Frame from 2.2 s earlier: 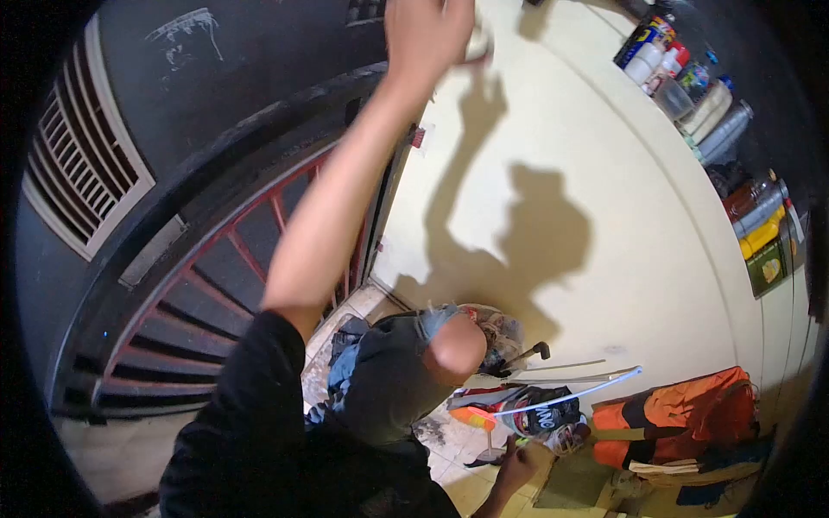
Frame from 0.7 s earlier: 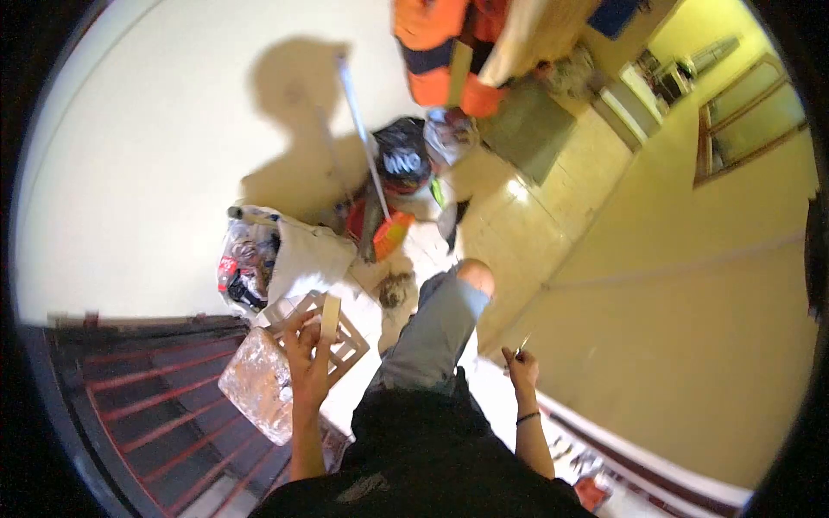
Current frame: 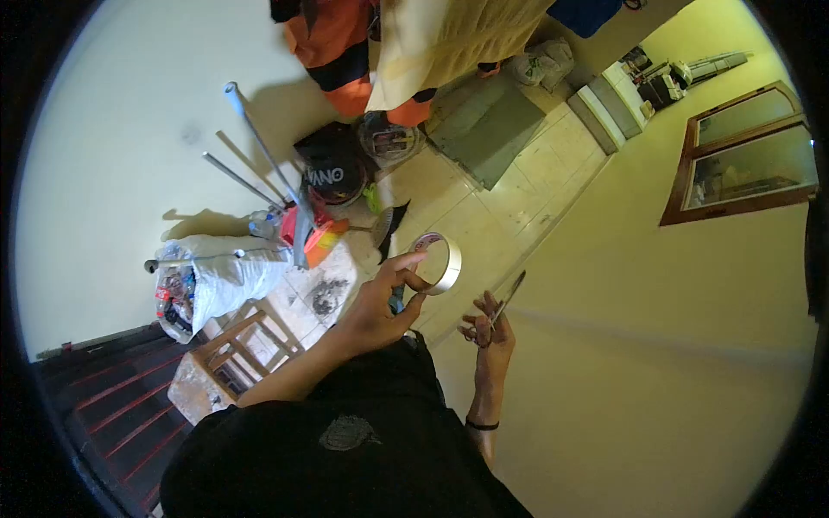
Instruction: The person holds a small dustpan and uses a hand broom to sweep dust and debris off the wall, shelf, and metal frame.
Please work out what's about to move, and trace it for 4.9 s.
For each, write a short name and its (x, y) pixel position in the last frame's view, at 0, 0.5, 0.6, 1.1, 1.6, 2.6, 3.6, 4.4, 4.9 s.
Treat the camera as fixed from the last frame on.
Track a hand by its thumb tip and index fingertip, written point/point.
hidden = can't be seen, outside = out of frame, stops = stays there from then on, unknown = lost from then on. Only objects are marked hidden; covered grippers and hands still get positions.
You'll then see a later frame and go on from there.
roll of masking tape: (434, 263) (369, 194) (368, 198) (376, 146) hidden hidden hidden hidden hidden
scissors: (500, 308) (397, 180) (376, 182) (382, 140) (382, 135) hidden hidden hidden hidden
left hand: (418, 299)/(421, 254) (374, 221)/(347, 187) (355, 238)/(325, 221) (476, 322)/(468, 339) (494, 317)/(485, 329) (498, 316)/(494, 328) (430, 385)/(428, 386) (274, 480)/(273, 477) (299, 512)/(298, 508)
right hand: (483, 309)/(490, 295) (389, 190)/(385, 181) (367, 188)/(366, 188) (390, 145)/(377, 136) (397, 134)/(388, 131) (398, 148)/(392, 147) (369, 299)/(361, 281) (220, 410)/(227, 393) (265, 429)/(283, 414)

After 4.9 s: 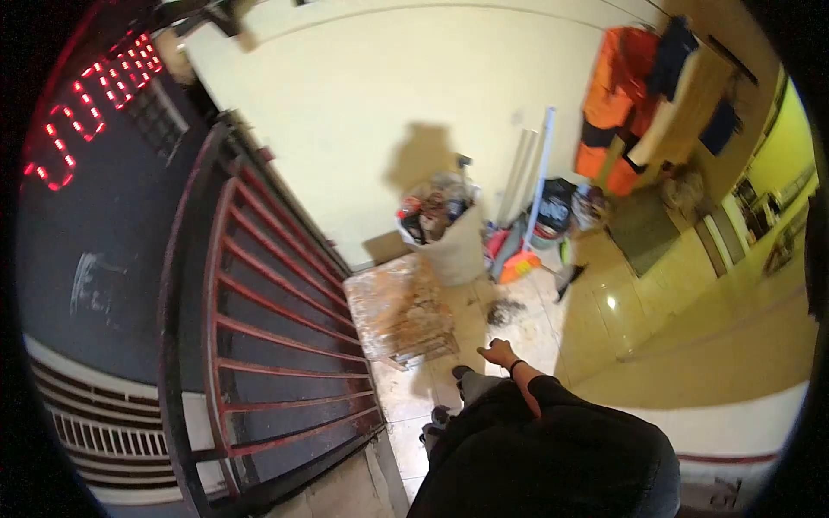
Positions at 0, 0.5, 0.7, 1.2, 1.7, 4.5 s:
left hand: (408, 478)/(403, 476) (447, 447)/(440, 445) (484, 413)/(476, 413) (534, 411)/(520, 411) (590, 361)/(583, 369) unknown
right hand: (474, 349)/(493, 347) (568, 378)/(568, 386) (594, 369)/(598, 377) (613, 295)/(619, 298) (568, 247)/(575, 242) unknown

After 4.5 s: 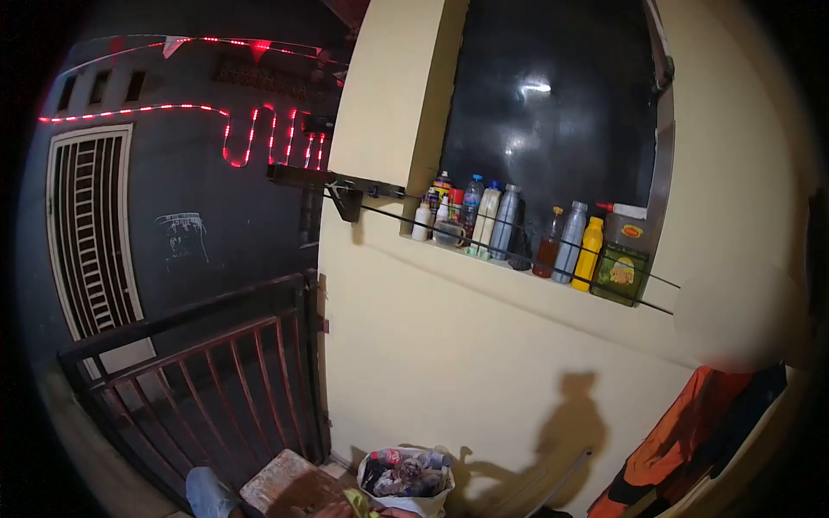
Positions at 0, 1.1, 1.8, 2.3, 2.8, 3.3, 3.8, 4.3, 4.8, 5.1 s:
green hand broom: hidden (410, 440) (313, 245) (315, 241) (318, 238) (257, 202) (370, 149) (326, 135) (369, 144) (360, 132)
small green dustpan: hidden (248, 379) (166, 288) (163, 294) (160, 299) (157, 305) (66, 320) hidden hidden hidden

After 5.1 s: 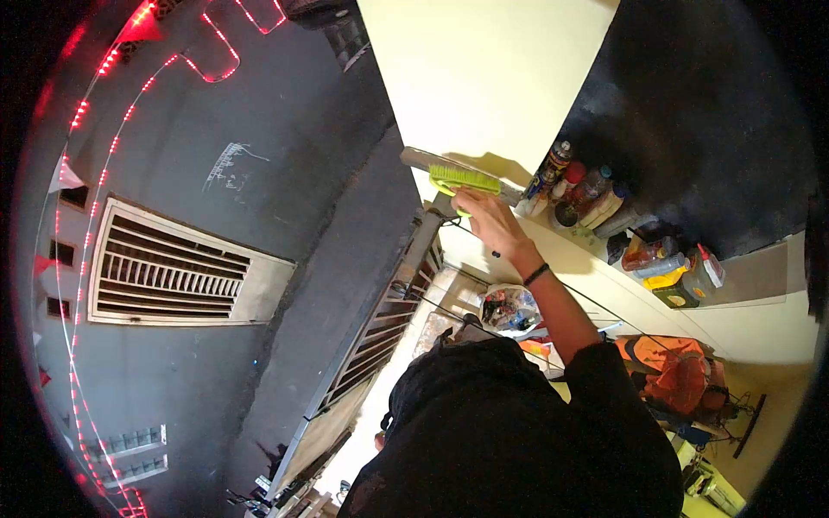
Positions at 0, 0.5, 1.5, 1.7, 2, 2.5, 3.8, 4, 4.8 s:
green hand broom: (464, 183) (514, 201) (485, 196) (469, 180) (428, 163) (385, 174) (506, 228) (505, 205) (443, 175)
left hand: (387, 423)/(383, 426) (380, 415)/(383, 418) (407, 428)/(398, 430) (408, 427)/(398, 429) (400, 430)/(390, 431) (409, 431)/(399, 434) (373, 410)/(362, 407) (380, 414)/(372, 410) (389, 417)/(385, 415)
right hand: (474, 218)/(459, 210) (491, 223)/(484, 215) (439, 189)/(439, 185) (418, 185)/(418, 183) (411, 190)/(406, 187) (373, 187)/(366, 182) (506, 260)/(502, 248) (514, 249)/(514, 240) (451, 171)/(447, 160)

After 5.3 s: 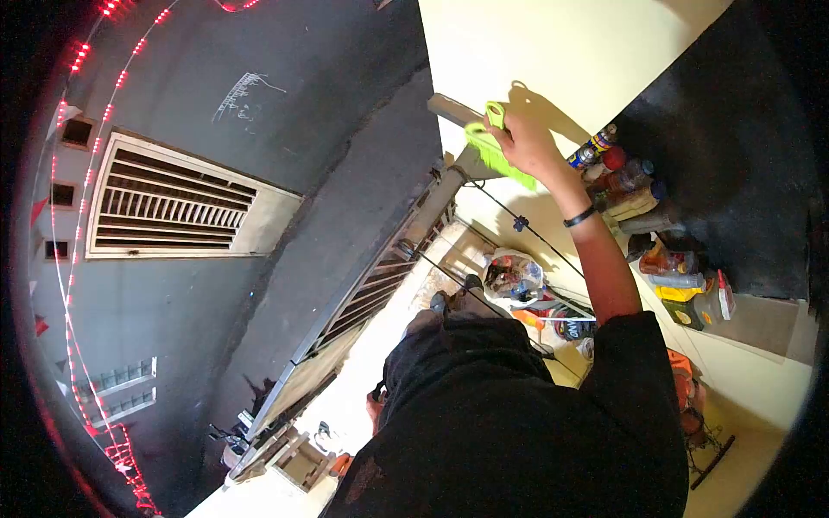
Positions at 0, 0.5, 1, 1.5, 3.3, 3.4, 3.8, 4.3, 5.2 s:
green hand broom: (496, 150) (507, 157) (490, 138) (457, 175) (479, 209) (476, 212) (475, 221) (527, 201) (556, 203)
left hand: (385, 387)/(376, 386) (384, 387)/(372, 381) (388, 394)/(375, 389) (397, 398)/(386, 397) (357, 379)/(357, 378) (351, 375)/(357, 378) (362, 384)/(356, 381) (370, 387)/(357, 381) (378, 390)/(369, 387)
right hand: (494, 122)/(494, 103) (501, 121)/(505, 111) (484, 110)/(488, 103) (472, 186)/(462, 174) (486, 250)/(490, 239) (486, 253)/(489, 242) (496, 259)/(496, 235) (554, 220)/(547, 200) (562, 240)/(564, 217)

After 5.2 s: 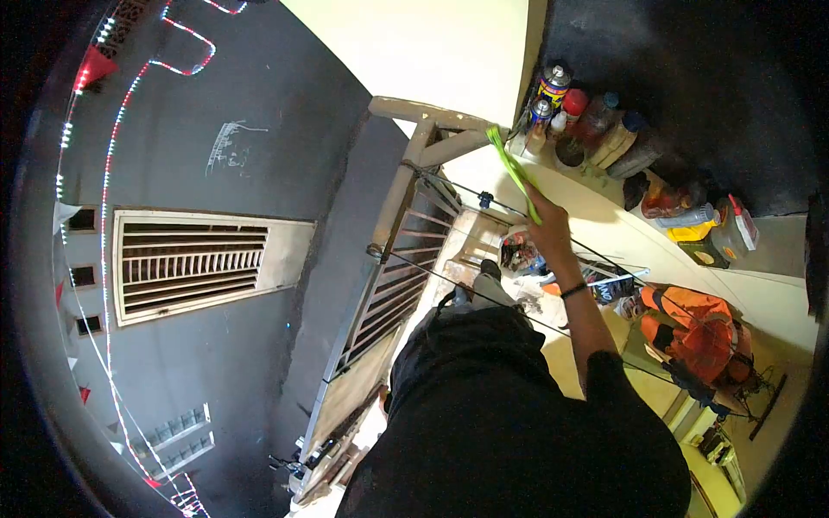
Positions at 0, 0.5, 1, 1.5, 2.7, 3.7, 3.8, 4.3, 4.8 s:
green hand broom: (510, 168) (534, 188) (582, 217) (534, 168) (535, 170) (540, 187) (535, 177) (545, 189) (344, 110)
small green dustpan: hidden (372, 404) (437, 272) (469, 279) (421, 290) (322, 344) (323, 343) (332, 358) (430, 416)
small black clip: (484, 199) (484, 199) (487, 199) hidden hidden hidden hidden (584, 248) (584, 248)
left hand: (399, 393)/(392, 391) (373, 370)/(365, 370) (490, 225)/(478, 188) (531, 259)/(538, 229) (415, 235)/(393, 183) (277, 307)/(243, 289) (278, 308)/(244, 290) (296, 330)/(266, 314) (416, 399)/(401, 393)
right hand: (529, 206)/(523, 180) (547, 220)/(543, 186) (583, 250)/(592, 218) (546, 196)/(547, 176) (551, 179)/(552, 176) (569, 180)/(559, 178) (567, 179)/(558, 177) (563, 174)/(566, 172) (352, 109)/(369, 100)

